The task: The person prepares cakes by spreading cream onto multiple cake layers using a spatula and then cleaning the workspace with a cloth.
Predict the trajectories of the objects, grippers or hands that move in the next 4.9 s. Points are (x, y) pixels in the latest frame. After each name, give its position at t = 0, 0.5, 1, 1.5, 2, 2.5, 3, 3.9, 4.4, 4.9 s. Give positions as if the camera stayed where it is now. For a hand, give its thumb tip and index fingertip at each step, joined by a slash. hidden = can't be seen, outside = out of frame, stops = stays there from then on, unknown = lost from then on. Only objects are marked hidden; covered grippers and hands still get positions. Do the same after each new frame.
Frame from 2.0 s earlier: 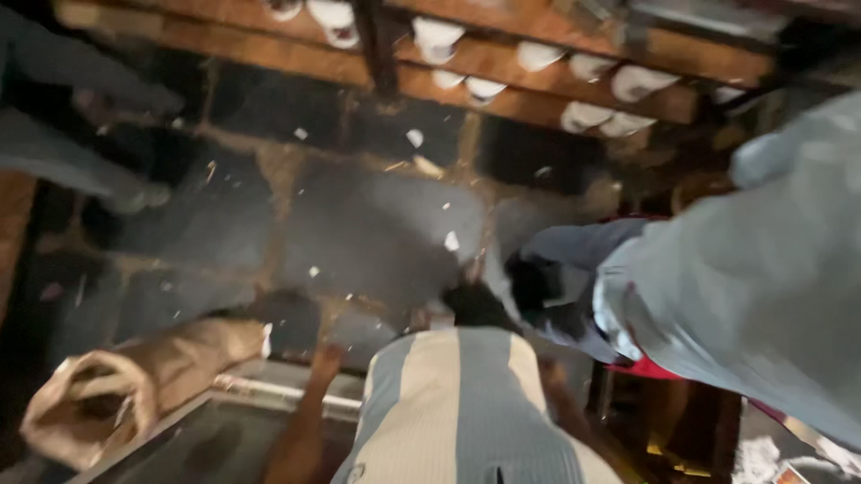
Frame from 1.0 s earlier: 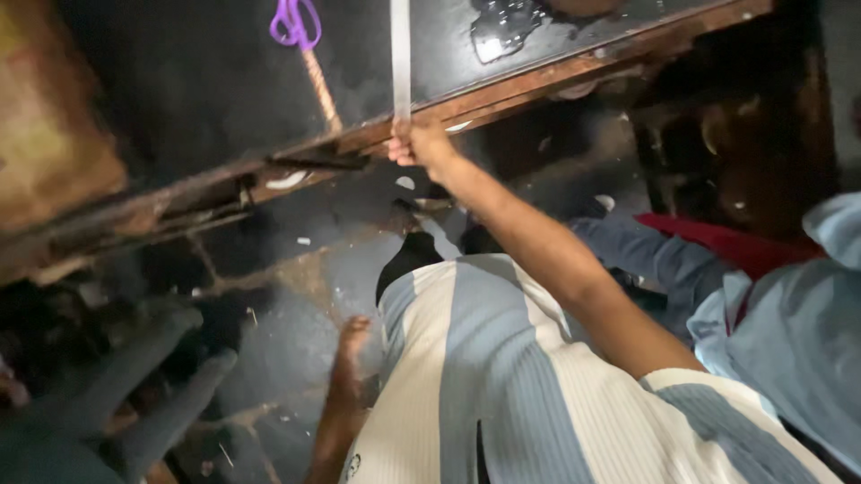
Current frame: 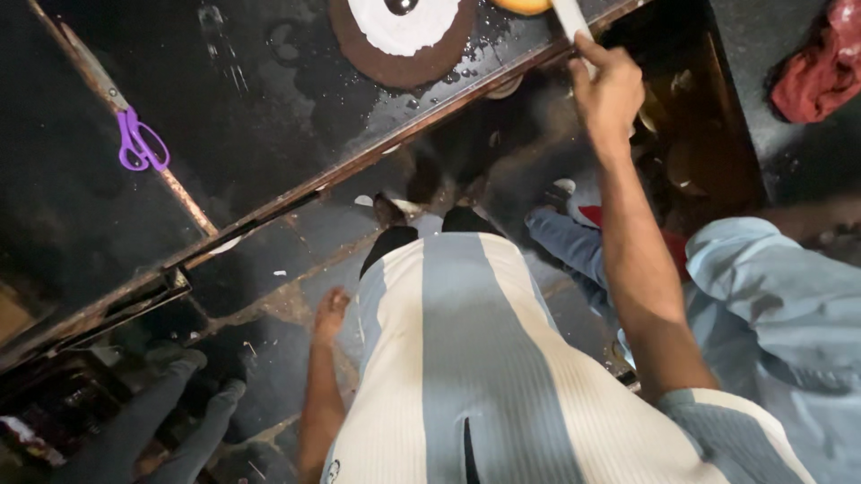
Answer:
long metal icing spatula: (574, 30) (564, 26) (551, 21) outside (534, 23) (537, 42) (572, 12) outside (545, 18) (546, 13)
left hand: (344, 291)/(343, 286) (321, 279)/(318, 275) (311, 262)/(312, 262) (330, 261)/(332, 261) (321, 253)/(320, 256) (306, 255)/(310, 260) (327, 253)/(323, 250) (309, 252)/(308, 252) (318, 264)/(321, 266) (326, 263)/(329, 264)
right hand: (579, 63)/(582, 38) (567, 54)/(571, 26) (556, 56)/(554, 22) (576, 37)/(578, 15) (536, 62)/(539, 31) (544, 75)/(553, 51) (570, 59)/(562, 20) (570, 35)/(575, 10) (553, 59)/(549, 35) (559, 39)/(552, 32)

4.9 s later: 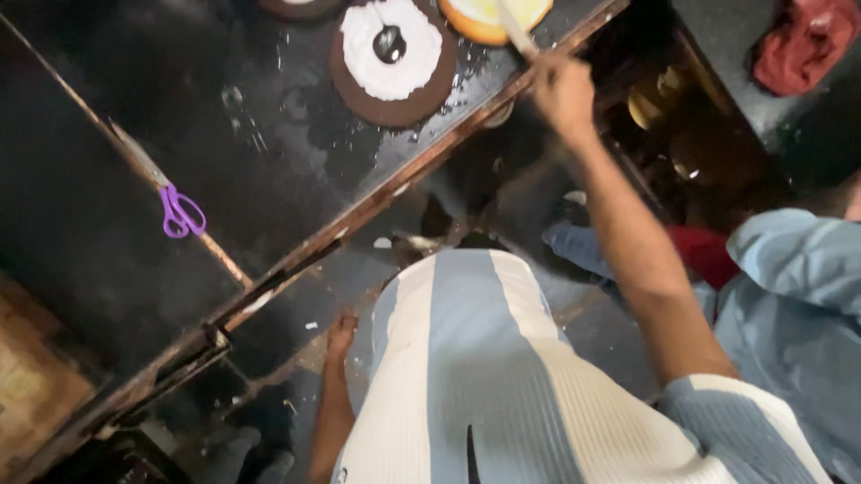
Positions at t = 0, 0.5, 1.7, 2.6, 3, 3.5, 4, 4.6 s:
long metal icing spatula: (525, 43) (582, 7) (556, 70) (541, 79) (590, 48) (532, 51) (551, 16) (545, 22)
left hand: (355, 304)/(358, 305) (358, 300)/(359, 301) (353, 299)/(354, 299) (358, 299)/(360, 301) (358, 298)/(360, 301) (373, 311)/(369, 306) (360, 307)/(358, 303) (363, 306)/(364, 308)
right hand: (541, 62)/(533, 57) (584, 38)/(584, 20) (560, 100)/(555, 78) (556, 106)/(548, 93) (578, 67)/(567, 37) (534, 88)/(525, 68) (555, 41)/(550, 22) (553, 41)/(548, 18)

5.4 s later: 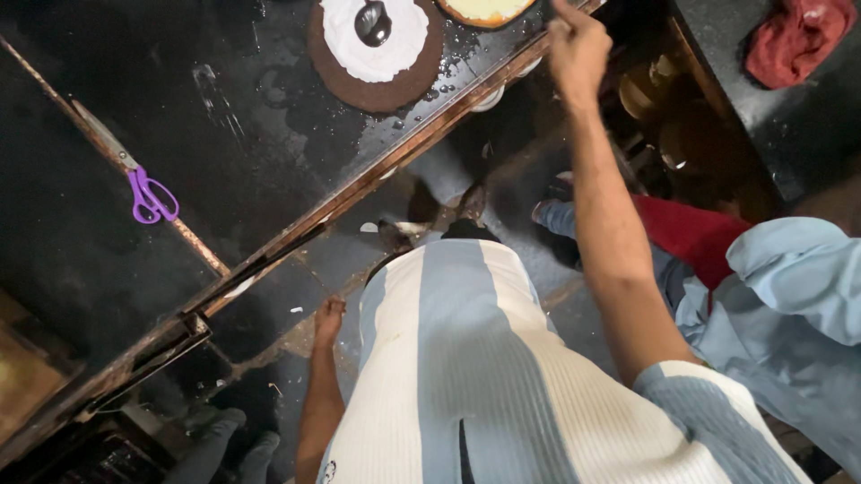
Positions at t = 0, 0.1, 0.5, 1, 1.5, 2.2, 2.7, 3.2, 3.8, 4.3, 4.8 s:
long metal icing spatula: (525, 3) (524, 3) (553, 40) (511, 23) (517, 67) outside outside outside outside outside outside
left hand: (343, 289)/(347, 292) (345, 289)/(347, 294) (361, 295)/(362, 293) (341, 286)/(344, 287) (332, 300)/(325, 295) (390, 263)/(379, 258) (423, 280)/(417, 275) (426, 263)/(418, 255) (408, 258)/(398, 252) (415, 263)/(410, 258) (413, 255)/(408, 252)
right hand: (563, 24)/outside (533, 16)/outside (572, 66)/(573, 44) (529, 52)/(521, 31) (525, 105)/(525, 81) outside outside outside outside outside outside

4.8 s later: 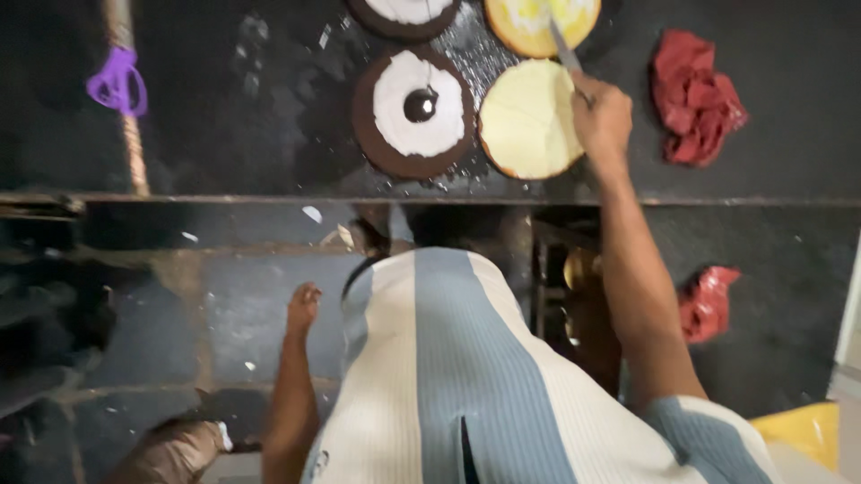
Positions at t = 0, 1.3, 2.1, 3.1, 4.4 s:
long metal icing spatula: (568, 58) (553, 66) (574, 58) (584, 59) (596, 53)
left hand: (327, 290)/(325, 283) (311, 286)/(311, 276) (327, 290)/(327, 285) (331, 292)/(329, 286) (356, 305)/(353, 295)
right hand: (582, 95)/(576, 74) (571, 105)/(572, 83) (579, 91)/(576, 66) (590, 87)/(583, 65) (592, 90)/(590, 63)

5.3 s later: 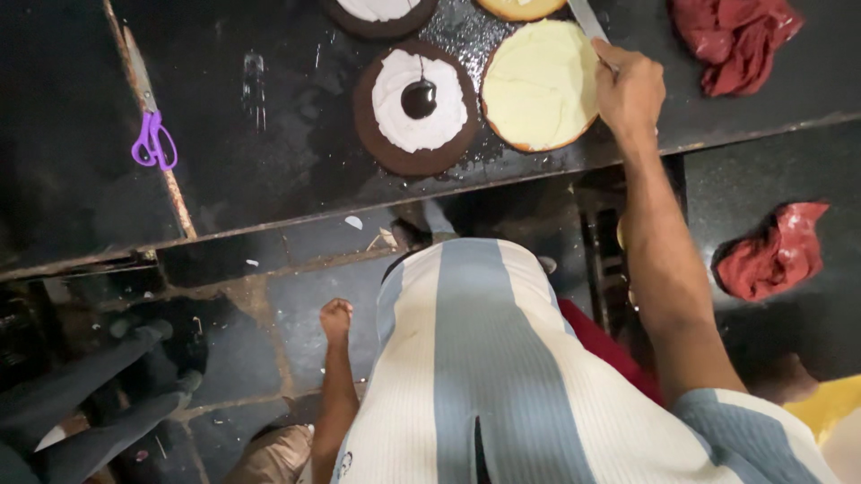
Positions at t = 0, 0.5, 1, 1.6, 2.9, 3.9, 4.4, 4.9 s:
long metal icing spatula: (591, 27) (566, 70) (565, 82) (582, 69) (544, 18) (554, 23) outside (542, 10)
left hand: (343, 300)/(352, 301) (334, 292)/(331, 283) (323, 283)/(324, 273) (348, 291)/(347, 282) (372, 301)/(369, 296) (355, 296)/(352, 288) (358, 300)/(357, 292) (360, 294)/(360, 285)
right hand: (596, 67)/(589, 45) (574, 105)/(576, 80) (567, 119)/(569, 90) (585, 106)/(585, 75) (558, 47)/(546, 17) (576, 56)/(565, 23) (567, 12)/outside (555, 43)/(544, 12)

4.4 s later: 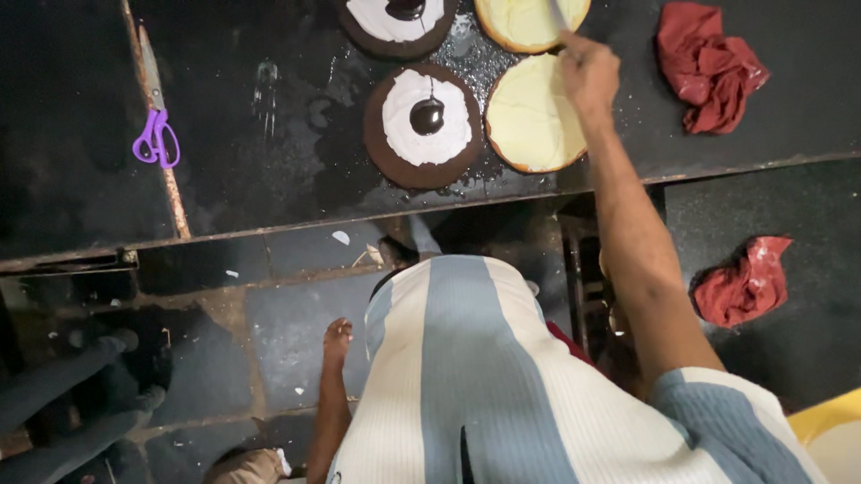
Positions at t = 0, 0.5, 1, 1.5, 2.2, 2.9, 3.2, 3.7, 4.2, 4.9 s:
long metal icing spatula: (560, 23) (549, 46) (597, 52) (540, 66) (545, 82) (587, 105) (587, 99) (564, 89) (564, 62) (554, 25)
left hand: (350, 311)/(349, 303) (353, 305)/(353, 296) (351, 304)/(350, 299) (352, 298)/(350, 288) (345, 292)/(347, 284) (341, 292)/(342, 285) (344, 298)/(344, 288) (363, 296)/(363, 289) (356, 304)/(356, 298) (366, 309)/(364, 300)
right hand: (572, 49)/(570, 28) (560, 76)/(551, 47) (592, 90)/(594, 66) (557, 107)/(548, 83) (559, 119)/(558, 95) (589, 145)/(589, 120) (592, 134)/(597, 112) (573, 129)/(568, 100) (578, 95)/(575, 83) (571, 54)/(563, 35)

